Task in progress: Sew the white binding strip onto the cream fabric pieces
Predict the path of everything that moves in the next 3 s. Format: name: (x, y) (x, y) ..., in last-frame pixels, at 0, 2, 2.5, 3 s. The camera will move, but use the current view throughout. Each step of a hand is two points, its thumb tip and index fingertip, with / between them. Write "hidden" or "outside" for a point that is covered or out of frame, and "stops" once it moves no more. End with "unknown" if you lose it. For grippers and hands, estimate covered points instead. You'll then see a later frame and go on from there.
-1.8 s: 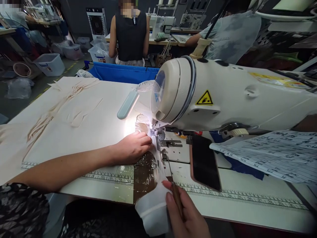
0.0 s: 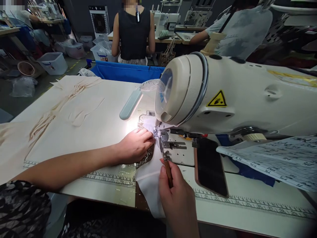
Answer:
wooden-handled awl: (167, 169) (166, 161) stops
cream fabric piece: (150, 178) (150, 161) stops
left hand: (147, 147)/(150, 145) (154, 134)/(152, 140) stops
right hand: (164, 169)/(161, 161) (171, 164)/(164, 154) (169, 163)/(163, 153) (171, 164)/(164, 154)

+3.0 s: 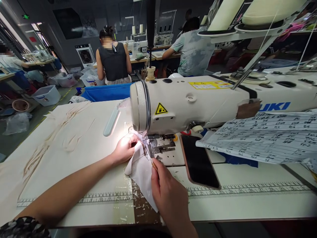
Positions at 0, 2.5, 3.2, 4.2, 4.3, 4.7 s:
wooden-handled awl: (154, 165) (165, 200) (161, 188) (151, 174) stops
cream fabric piece: (141, 170) (148, 190) (150, 188) (145, 174) (143, 172) (144, 169)
left hand: (141, 143)/(140, 148) (141, 162)/(147, 156) (145, 167)/(148, 154) (142, 161)/(144, 151) (141, 159)/(144, 149) (143, 164)/(146, 158)
right hand: (158, 167)/(153, 159) (166, 209)/(162, 192) (163, 196)/(159, 183) (156, 176)/(151, 170) (155, 176)/(150, 170) (153, 177)/(150, 172)

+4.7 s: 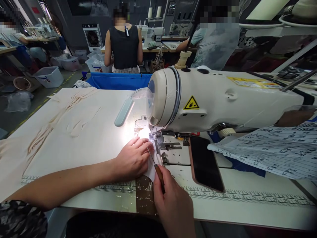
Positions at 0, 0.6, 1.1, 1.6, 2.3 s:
wooden-handled awl: (158, 172) (181, 184) (181, 184) (176, 181) (154, 171)
cream fabric piece: (150, 164) (144, 137) (142, 135) (139, 132) (139, 131)
white binding strip: hidden (165, 192) (165, 192) (163, 188) (153, 153)
right hand: (162, 174)/(156, 168) (174, 183)/(170, 176) (173, 183)/(169, 175) (170, 182)/(168, 172) (150, 167)/(150, 159)

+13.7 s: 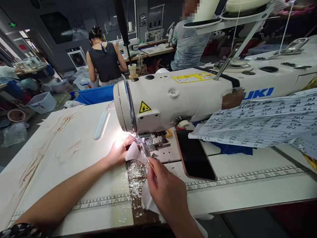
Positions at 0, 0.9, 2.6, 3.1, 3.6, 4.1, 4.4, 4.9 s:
wooden-handled awl: (151, 165) (149, 163) hidden hidden (166, 195) (164, 189) (161, 184) (158, 174)
cream fabric piece: (148, 188) (147, 190) (164, 212) (155, 222) (151, 214) (148, 205) (145, 198) (144, 191)
left hand: (141, 147)/(138, 150) (138, 144)/(135, 150) (133, 158)/(142, 151) (133, 161)/(141, 151) (136, 153)/(139, 153) (135, 153)/(141, 152) stops

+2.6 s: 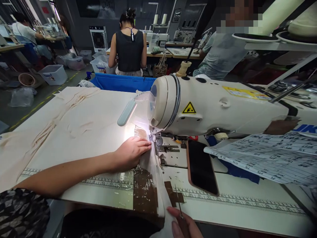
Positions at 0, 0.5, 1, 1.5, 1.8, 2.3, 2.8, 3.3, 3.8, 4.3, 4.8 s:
wooden-handled awl: hidden hidden (170, 195) (169, 189) (167, 184) (165, 174) (164, 173) (164, 172) (148, 179) (160, 165) (160, 163)
cream fabric piece: (163, 208) (154, 214) (152, 207) (151, 198) (149, 191) (149, 185) (148, 182) (147, 180) (138, 174) (145, 164) (146, 162)
left hand: (142, 152)/(152, 149) (142, 155)/(151, 149) (147, 149)/(148, 150) (146, 149)/(150, 149) (145, 149)/(150, 149) (143, 148)/(150, 145) (146, 151)/(148, 147) (144, 149)/(146, 149) (147, 145)/(148, 148) (145, 140)/(145, 143) (146, 141)/(144, 143)

